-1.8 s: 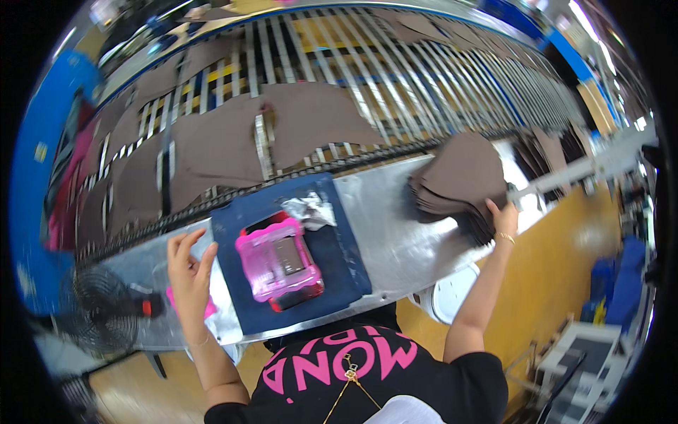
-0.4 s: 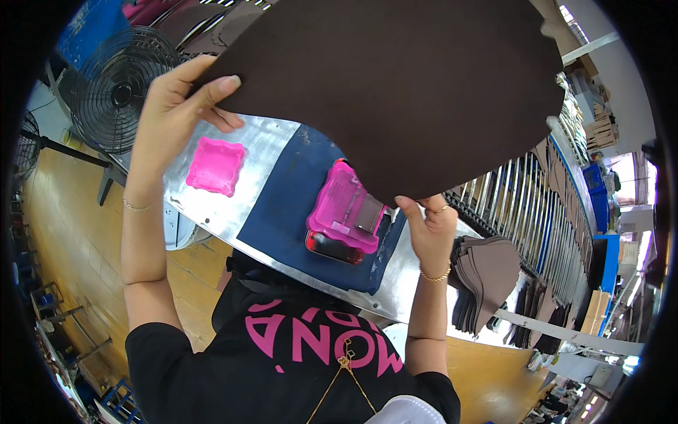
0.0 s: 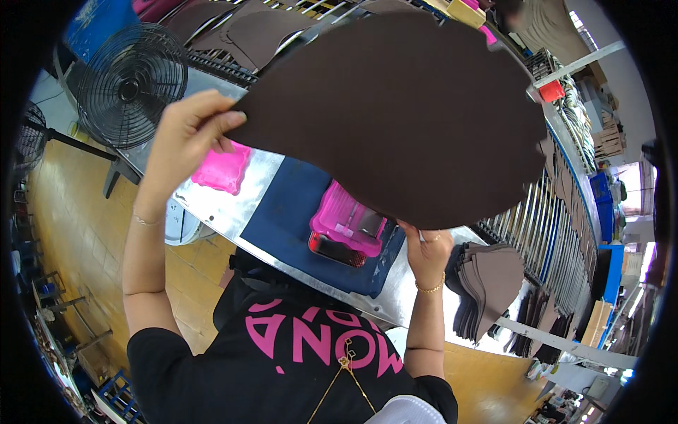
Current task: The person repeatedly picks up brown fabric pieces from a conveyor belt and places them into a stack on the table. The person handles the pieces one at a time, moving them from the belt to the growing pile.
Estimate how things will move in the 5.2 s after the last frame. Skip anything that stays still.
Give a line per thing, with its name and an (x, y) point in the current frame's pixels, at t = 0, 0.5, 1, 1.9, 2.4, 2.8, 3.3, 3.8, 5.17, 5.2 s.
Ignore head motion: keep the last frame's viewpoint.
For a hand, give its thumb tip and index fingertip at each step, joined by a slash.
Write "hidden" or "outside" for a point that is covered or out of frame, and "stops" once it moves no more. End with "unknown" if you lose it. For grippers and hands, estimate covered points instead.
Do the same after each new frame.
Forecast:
brown fabric piece: (403, 119) (447, 274) (469, 52) (350, 4) outside stops
brown fabric piece: (500, 273) (500, 273) (500, 273) (500, 273) (500, 273) (500, 273) (495, 276) (516, 280) (417, 236) (421, 241)
left hand: (236, 119)/(236, 117) (375, 213)/(377, 208) (319, 141)/(319, 115) (283, 139)/(289, 125) (279, 130)/(285, 119) (267, 119)/(272, 115) (253, 109)/(260, 106) (296, 118)/(299, 111) (323, 173)/(324, 170) (335, 180)/(337, 175)
right hand: (401, 220)/(406, 216) (461, 308)/(466, 297) (511, 157)/(514, 147) (381, 31)/(381, 25) (388, 41)/(391, 35) (499, 252)/(510, 255) (483, 310)/(485, 322) (521, 318)/(527, 315) (428, 267)/(432, 258) (431, 272)/(434, 265)

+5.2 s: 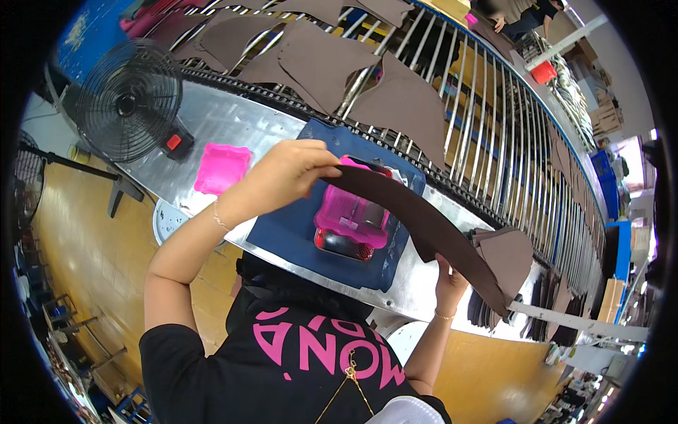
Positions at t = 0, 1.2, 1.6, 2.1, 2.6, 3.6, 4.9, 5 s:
brown fabric piece: (424, 223) (439, 77) (415, 80) (420, 87) stops
brown fabric piece: (509, 258) (509, 258) (509, 258) (509, 258) (515, 264) (387, 94) (449, 103) (430, 88)
left hand: (333, 172)/(335, 166) (452, 35)/(487, 4) (307, 88)/(312, 35) (331, 113)/(341, 66) (341, 143)/(355, 89) (213, 109)/(216, 101) (400, 85)/(403, 73) (381, 78)/(382, 68)
right hand: (438, 257)/(441, 250) (430, 114)/(428, 110) (417, 110)/(421, 116) (500, 291)/(509, 299) (514, 305)/(522, 300) (394, 196)/(397, 191) (512, 295)/(523, 299) (498, 299)/(505, 307)

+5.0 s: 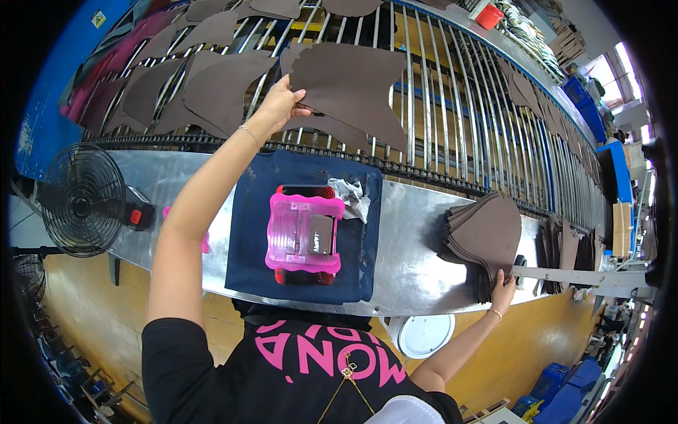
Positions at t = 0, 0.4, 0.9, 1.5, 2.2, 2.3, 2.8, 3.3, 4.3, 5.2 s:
brown fabric piece: (350, 85) (334, 90) (308, 90) stops
brown fabric piece: (488, 230) (488, 230) (492, 233) (512, 163) (322, 136) (350, 186) (486, 220) (437, 114) (411, 120) (411, 120)
left hand: (305, 89)/(304, 76) (303, 95)/(301, 85) (275, 108)/(262, 86) (361, 165)/(366, 118) (162, 200)/(164, 188) (200, 206)/(201, 198) (358, 218)/(361, 199) (195, 158)/(183, 127) (230, 156)/(229, 126) (250, 178)/(247, 151)
right hand: (500, 269)/(510, 275) (501, 271)/(511, 279) (502, 269)/(517, 270) (517, 249)/(522, 232) (359, 233)/(363, 224) (382, 241)/(384, 233) (505, 260)/(503, 254) (477, 152)/(474, 146) (502, 274)/(518, 273) (507, 269)/(518, 273)

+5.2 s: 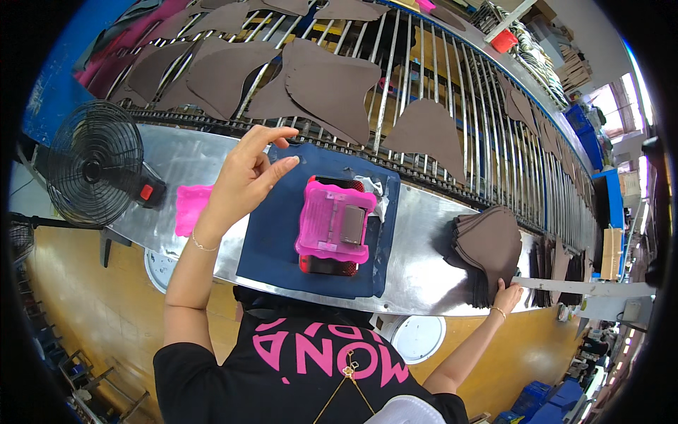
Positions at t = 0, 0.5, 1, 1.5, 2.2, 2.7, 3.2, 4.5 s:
brown fabric piece: (492, 242) (540, 192) (354, 105) (370, 221) (507, 211) (414, 111) (390, 111) (390, 111)
left hand: (294, 162)/(294, 135) (364, 176)/(366, 124) (159, 155)/(163, 139) (267, 191)/(270, 186) (434, 141)/(441, 131) (234, 131)/(223, 96) (243, 141)/(231, 106) (281, 165)/(273, 119)
right hand: (503, 279)/(513, 284) (545, 265)/(546, 259) (366, 209)/(374, 199) (414, 242)/(414, 238) (515, 250)/(516, 252) (425, 138)/(430, 136) (493, 208)/(491, 211) (498, 284)/(504, 281)

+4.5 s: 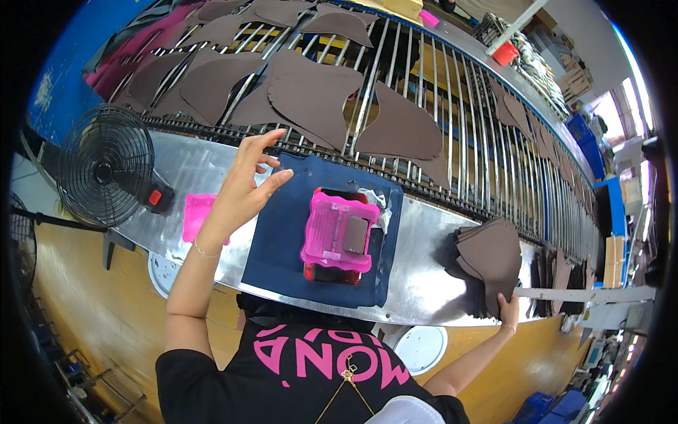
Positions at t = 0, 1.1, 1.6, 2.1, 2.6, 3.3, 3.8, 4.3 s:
brown fabric piece: (492, 252) (347, 152) (446, 259) (417, 75) (269, 9) (276, 31) (262, 30) (262, 30)
left hand: (289, 175)/(282, 131) (191, 178)/(194, 165) (340, 220)/(341, 213) (289, 177)/(290, 161) (247, 209)/(257, 194) (238, 211)/(248, 206) (203, 209)/(230, 202) (230, 227)/(254, 213)
right hand: (499, 294)/(506, 291) (373, 226)/(377, 218) (450, 277)/(452, 274) (505, 178)/(505, 162) (316, 27)/(317, 24) (325, 44)/(330, 39) (427, 127)/(431, 120) (494, 283)/(503, 293)

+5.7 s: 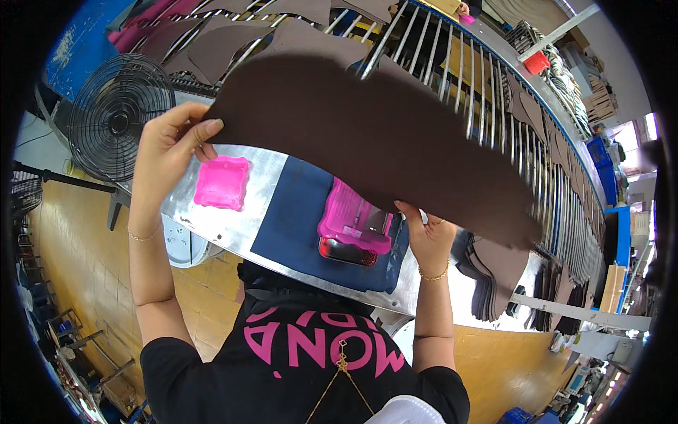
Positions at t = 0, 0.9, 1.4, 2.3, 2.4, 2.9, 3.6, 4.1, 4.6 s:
brown fabric piece: (376, 138) (527, 214) (437, 107) (396, 90) stops
brown fabric piece: (502, 265) (502, 265) (502, 265) (502, 265) (502, 265) (527, 241) (396, 90) (418, 206) (512, 252)
left hand: (214, 126)/(218, 122) (529, 137)/(528, 139) (521, 75)/(545, 62) (333, 133)/(346, 85) (344, 140)/(359, 92) (348, 161)/(366, 107) (222, 100)/(220, 93) (309, 167)/(311, 160) (463, 235)/(488, 208)
right hand: (397, 202)/(405, 195) (526, 278)/(538, 270) (444, 130)/(444, 132) (509, 275)/(515, 284) (504, 286)/(511, 296) (538, 287)/(546, 283) (393, 203)/(404, 197) (438, 248)/(439, 243) (538, 310)/(539, 304)

